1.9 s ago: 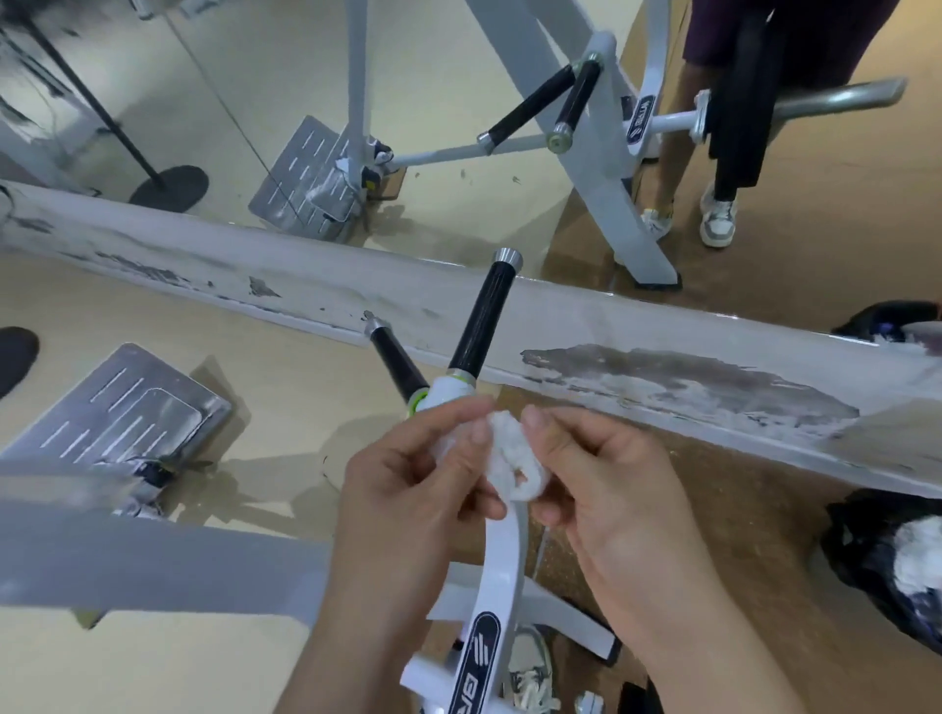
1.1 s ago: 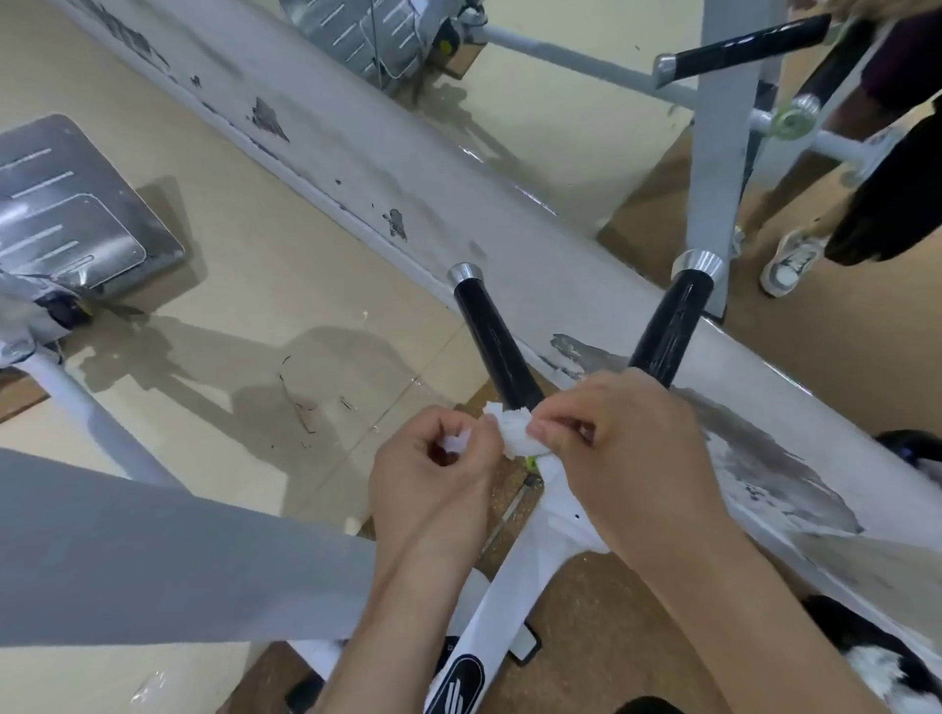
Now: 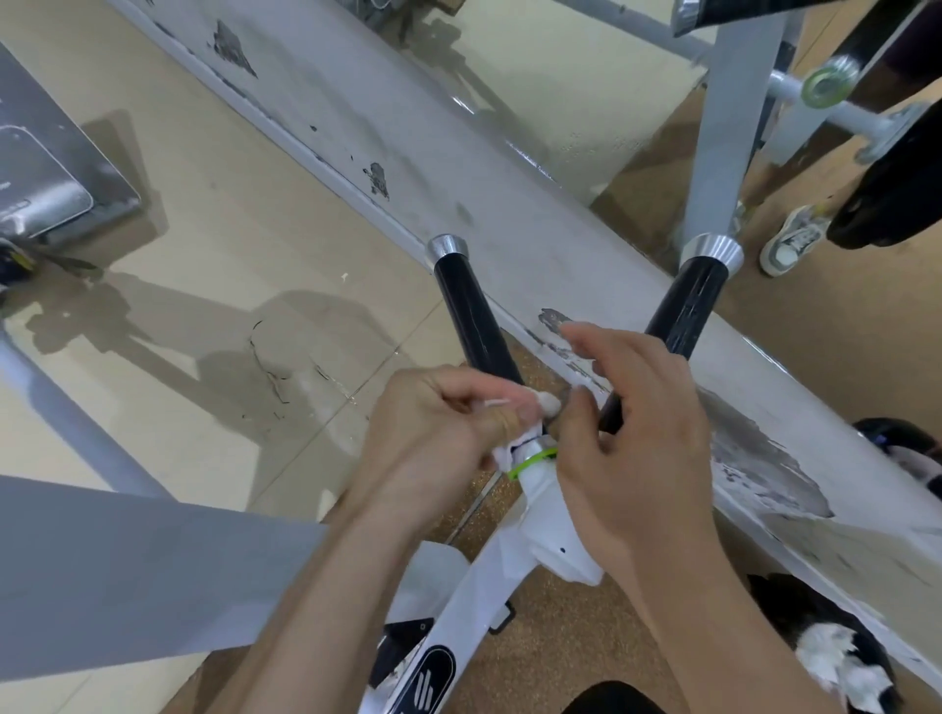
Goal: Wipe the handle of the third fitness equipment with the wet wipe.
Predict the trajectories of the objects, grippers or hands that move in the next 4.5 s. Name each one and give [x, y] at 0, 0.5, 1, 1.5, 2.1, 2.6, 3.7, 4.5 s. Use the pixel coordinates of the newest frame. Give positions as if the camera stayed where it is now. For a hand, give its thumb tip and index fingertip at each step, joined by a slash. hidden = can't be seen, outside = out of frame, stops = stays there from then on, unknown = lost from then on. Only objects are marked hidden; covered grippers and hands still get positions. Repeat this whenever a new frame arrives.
white wet wipe: [530, 414] [516, 387] [536, 379] [493, 368] [475, 315] [471, 296] [478, 238] [473, 226]
left hand: [537, 398]/[541, 396] [548, 375]/[538, 366] [548, 366]/[543, 378] [493, 352]/[511, 343] [486, 313]/[490, 296] [482, 293]/[482, 282] [472, 218]/[474, 218] [397, 244]/[423, 210]
right hand: [579, 386]/[564, 330] [579, 384]/[539, 341] [631, 404]/[573, 356] [507, 351]/[498, 351] [514, 324]/[479, 304] [513, 326]/[478, 279] [492, 252]/[480, 207] [485, 229]/[466, 220]

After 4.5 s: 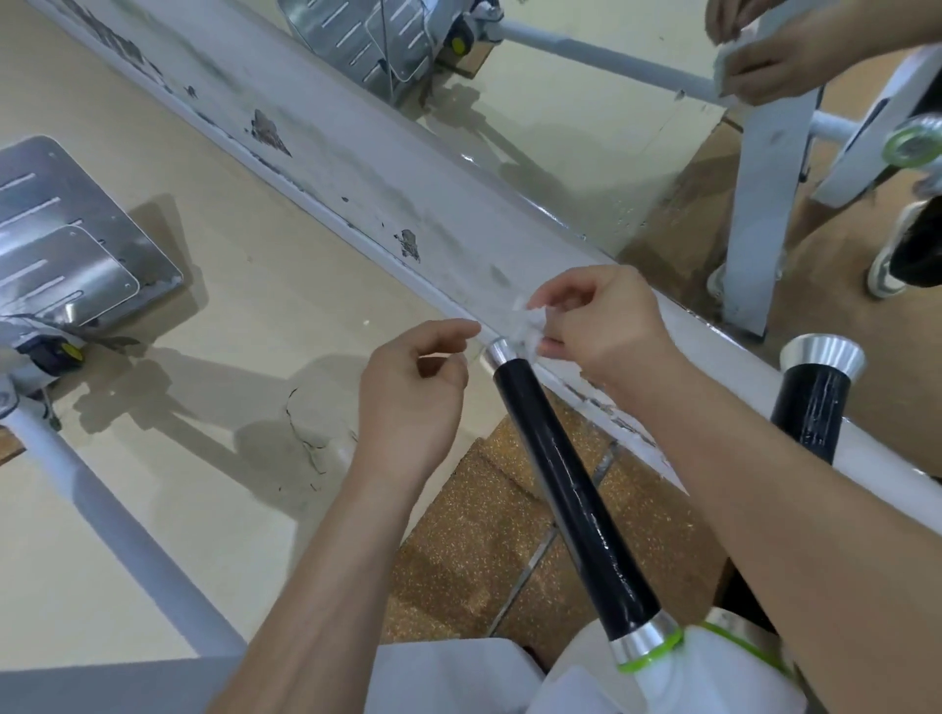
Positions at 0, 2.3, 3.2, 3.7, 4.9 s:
white wet wipe: [533, 325] [563, 419] [622, 507] [666, 586] [584, 604]
left hand: [455, 356]/[485, 322] [532, 416]/[552, 380] [615, 477]/[624, 515] [658, 543]/[673, 580] [589, 592]/[594, 606]
right hand: [546, 327]/[526, 320] [567, 420]/[571, 431] [689, 487]/[655, 476] [698, 486]/[642, 458] [651, 541]/[594, 513]

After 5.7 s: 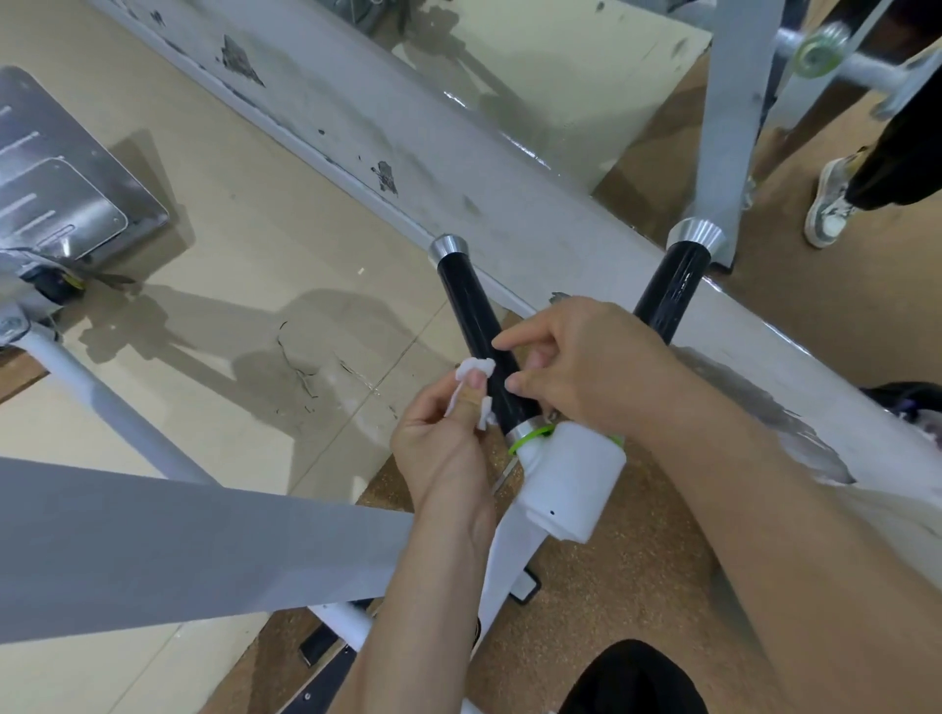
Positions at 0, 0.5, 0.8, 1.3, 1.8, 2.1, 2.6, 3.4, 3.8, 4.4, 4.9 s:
white wet wipe: [474, 383] [478, 380] [476, 369] [482, 347] [461, 317] [451, 297] [458, 279] [442, 242] [430, 272] [452, 320] [476, 377]
left hand: [481, 372]/[479, 366] [482, 377]/[483, 380] [476, 360]/[480, 361] [483, 352]/[481, 350] [466, 326]/[461, 321] [462, 314]/[457, 286] [455, 280]/[457, 278] [438, 220]/[439, 227] [430, 268]/[437, 259] [472, 345]/[462, 319] [478, 411]/[483, 382]
right hand: [498, 377]/[485, 340] [495, 348]/[484, 312] [518, 330]/[487, 307] [477, 318]/[469, 283] [460, 292]/[454, 253] [459, 291]/[449, 245] [454, 283]/[442, 254] [463, 257]/[449, 235] [473, 250]/[450, 236] [472, 260]/[450, 243] [475, 267]/[456, 260]

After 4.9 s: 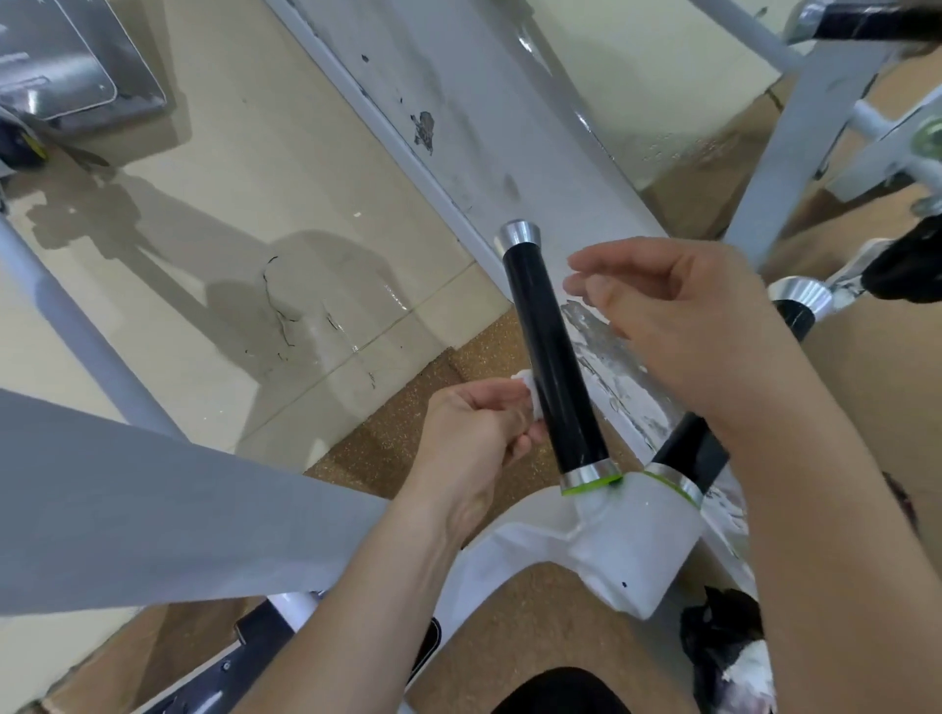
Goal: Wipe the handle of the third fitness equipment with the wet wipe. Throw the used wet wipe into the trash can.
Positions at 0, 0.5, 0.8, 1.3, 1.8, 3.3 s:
white wet wipe: [527, 390] [552, 497] [563, 491] outside hidden outside
left hand: [519, 428]/[535, 398] [533, 505]/[588, 517] [547, 479]/[592, 485] outside unknown
right hand: [585, 273]/[567, 260] [611, 384]/[578, 364] [679, 434]/[641, 420] outside unknown

